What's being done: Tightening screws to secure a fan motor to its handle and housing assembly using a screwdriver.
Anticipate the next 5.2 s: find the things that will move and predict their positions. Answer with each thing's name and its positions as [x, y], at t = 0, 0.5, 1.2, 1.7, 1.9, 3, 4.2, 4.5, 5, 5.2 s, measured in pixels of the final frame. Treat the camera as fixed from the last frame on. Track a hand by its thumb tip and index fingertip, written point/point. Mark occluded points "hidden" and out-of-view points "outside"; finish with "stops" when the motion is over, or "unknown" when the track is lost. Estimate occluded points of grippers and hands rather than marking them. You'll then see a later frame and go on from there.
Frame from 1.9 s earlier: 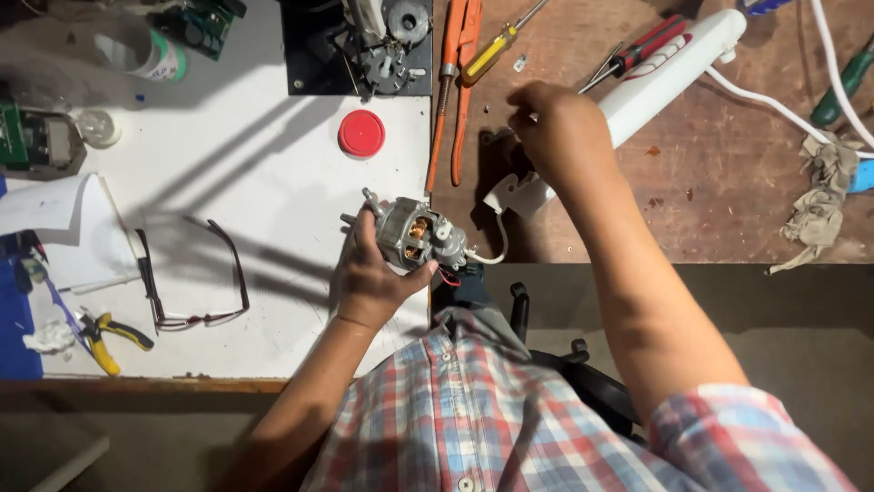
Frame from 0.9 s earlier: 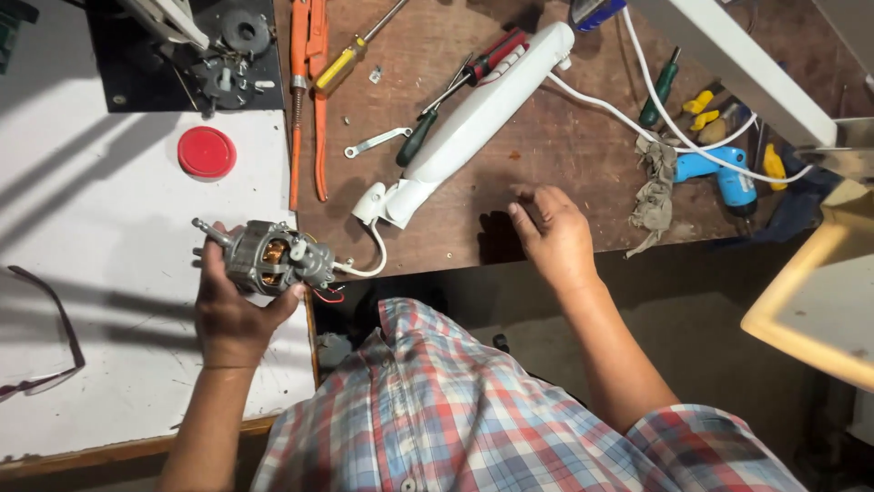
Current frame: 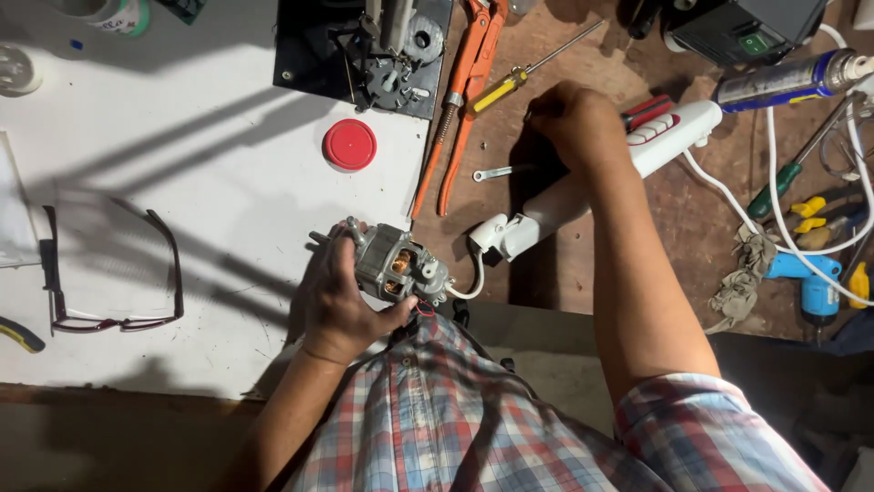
metal fan motor with copper windings: [393, 264] [395, 266] [393, 264] [389, 261] [386, 259] [403, 242] [401, 248] [400, 248] [395, 254] [397, 256]
slim yellow-handled screwdriver: [519, 77] [556, 88] [555, 141] stops
left hand: [413, 296]/[346, 235] [413, 296]/[346, 238] [412, 294]/[350, 234] [407, 290]/[341, 230] [401, 297]/[340, 228] [423, 277]/[357, 206] [431, 279]/[354, 212] [426, 285]/[355, 215] [416, 288]/[352, 223] [411, 283]/[347, 224]
right hand: [535, 122]/[535, 108] [571, 87]/[568, 72] [560, 91]/[561, 67] [532, 127]/[542, 136] [459, 296]/[463, 289] [427, 291]/[432, 292] [420, 279]/[420, 276] [418, 286]/[416, 279] [422, 296]/[419, 286] [505, 247]/[511, 232]

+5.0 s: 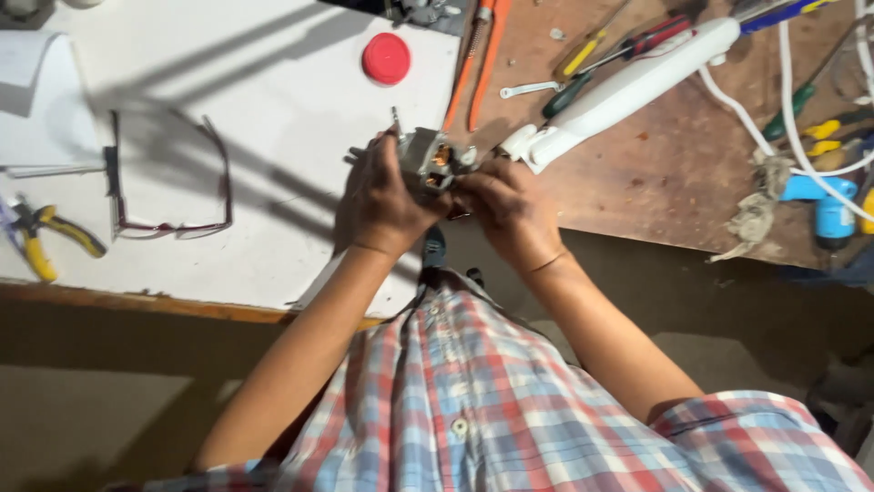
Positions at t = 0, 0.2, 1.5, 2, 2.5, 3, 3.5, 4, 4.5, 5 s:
metal fan motor with copper windings: [433, 160] [432, 164] [420, 161] [397, 161] [375, 162] [408, 172] [418, 171] [431, 173] [437, 171] [442, 170]
large yellow-handled screwdriver: hidden hidden hidden [850, 193] [844, 178] [725, 211] [561, 255] [521, 241] [517, 236] [517, 233]
right hand: [461, 192]/[459, 180] [539, 144]/[545, 128] [764, 236]/[773, 242] [837, 204]/[851, 202] [852, 196]/[869, 193] [815, 188]/[800, 201] [581, 268]/[574, 253] [539, 248]/[526, 244] [534, 244]/[524, 238] [533, 242]/[525, 236]

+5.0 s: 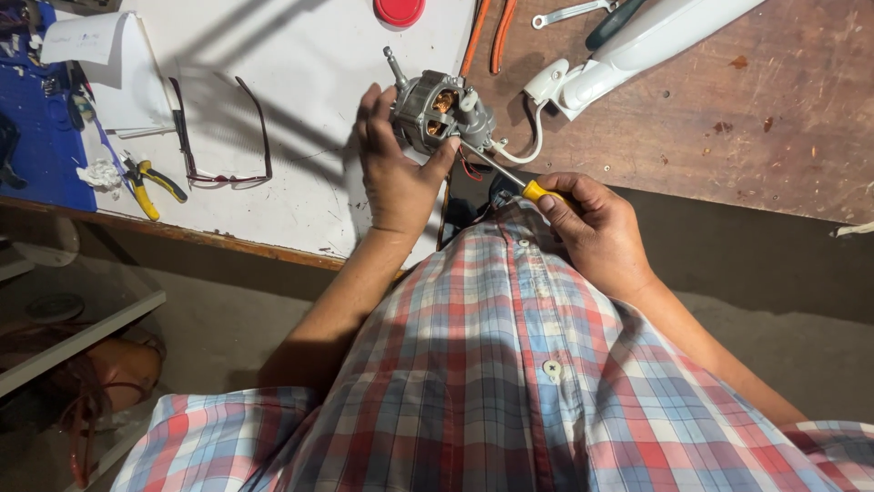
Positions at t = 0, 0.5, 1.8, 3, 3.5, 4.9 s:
metal fan motor with copper windings: [440, 112] [448, 105] [460, 96] [468, 101] [458, 95] [458, 95]
large yellow-handled screwdriver: [526, 187] [529, 182] [553, 177] [562, 172] [569, 194] [549, 187]
left hand: [455, 138]/[394, 92] [455, 132]/[457, 126] [466, 110]/[479, 104] [461, 105]/[462, 95] [466, 144]/[468, 132] [476, 145]/[483, 125]
right hand: [544, 199]/[537, 191] [546, 197]/[538, 188] [565, 198]/[567, 174] [574, 189]/[574, 176] [585, 216]/[586, 201] [549, 213]/[553, 180]

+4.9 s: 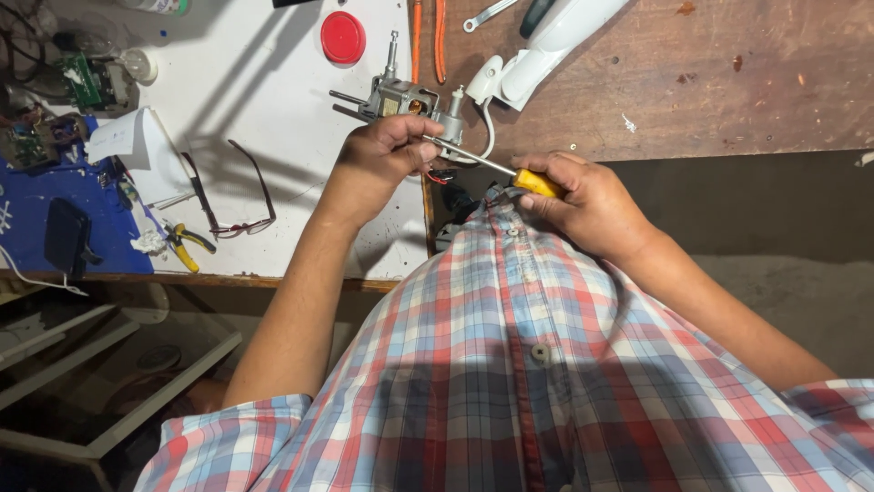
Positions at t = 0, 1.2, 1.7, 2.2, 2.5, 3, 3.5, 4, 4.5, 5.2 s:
large yellow-handled screwdriver: [515, 174] [519, 162] [511, 157] [509, 161] [510, 160] [527, 159] [481, 120] [459, 132] [446, 138] [448, 128]
left hand: [435, 149]/[439, 129] [424, 129]/[397, 82] [426, 131]/[398, 83] [429, 128]/[401, 83] [432, 129]/[408, 82] [438, 127]/[442, 122] [372, 109]/[370, 101] [387, 121]/[382, 113] [381, 112]/[378, 105] [380, 107]/[376, 103]
right hand: [520, 199]/[518, 166] [527, 185]/[520, 149] [519, 179]/[509, 142] [519, 184]/[505, 147] [518, 185]/[506, 152] [531, 183]/[530, 159] [459, 154]/[474, 114] [443, 150]/[453, 120] [435, 147]/[445, 121] [425, 145]/[444, 119]

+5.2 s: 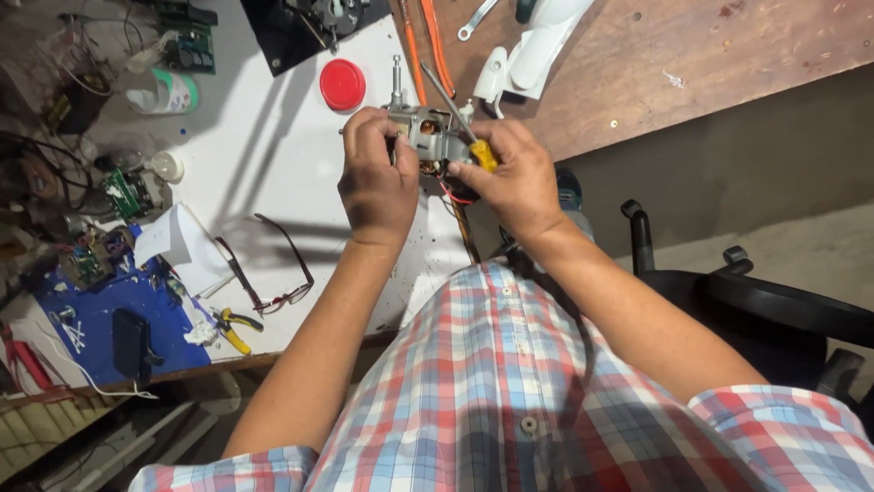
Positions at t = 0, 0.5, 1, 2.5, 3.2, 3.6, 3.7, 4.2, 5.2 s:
large yellow-handled screwdriver: [474, 141] [489, 135] [487, 140] [534, 175] [539, 181] [537, 178] [537, 181] [539, 172] [558, 168]
left hand: [398, 138]/[392, 134] [455, 176]/[447, 161] [441, 163]/[446, 149] [447, 154]/[462, 148] [450, 149]/[464, 146] [452, 148]/[466, 146] [452, 149]/[466, 146] [452, 152]/[469, 142] [444, 162]/[461, 144]
right hand: [453, 166]/[468, 133] [469, 161]/[476, 133] [468, 154]/[473, 142] [544, 193]/[540, 164] [539, 189]/[533, 169] [539, 190]/[534, 169] [539, 191]/[535, 170] [540, 189]/[543, 163] [554, 191]/[560, 168]

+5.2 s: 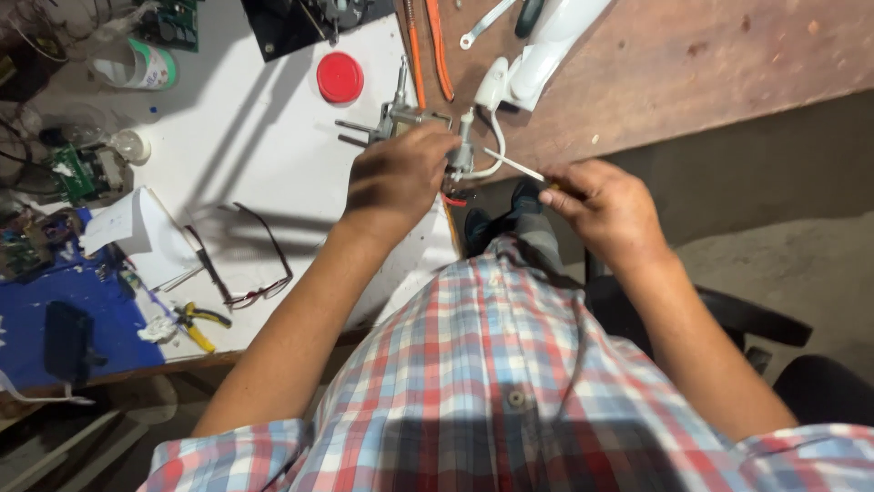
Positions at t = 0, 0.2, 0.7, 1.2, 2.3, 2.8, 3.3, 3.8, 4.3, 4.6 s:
large yellow-handled screwdriver: [544, 179] [563, 170] outside outside outside outside outside outside [483, 138] [477, 143]
left hand: [439, 166]/[455, 149] [441, 172]/[453, 152] [438, 164]/[452, 153] [443, 173]/[451, 162] [445, 171]/[455, 162] [446, 175]/[454, 162] [448, 170]/[451, 160] [443, 165]/[449, 158] [457, 159]/[452, 148] [458, 154]/[451, 152]
right hand: [540, 200]/[545, 179] [552, 184]/[558, 164] outside outside outside outside outside outside [458, 157]/[465, 157] [457, 155]/[462, 156]

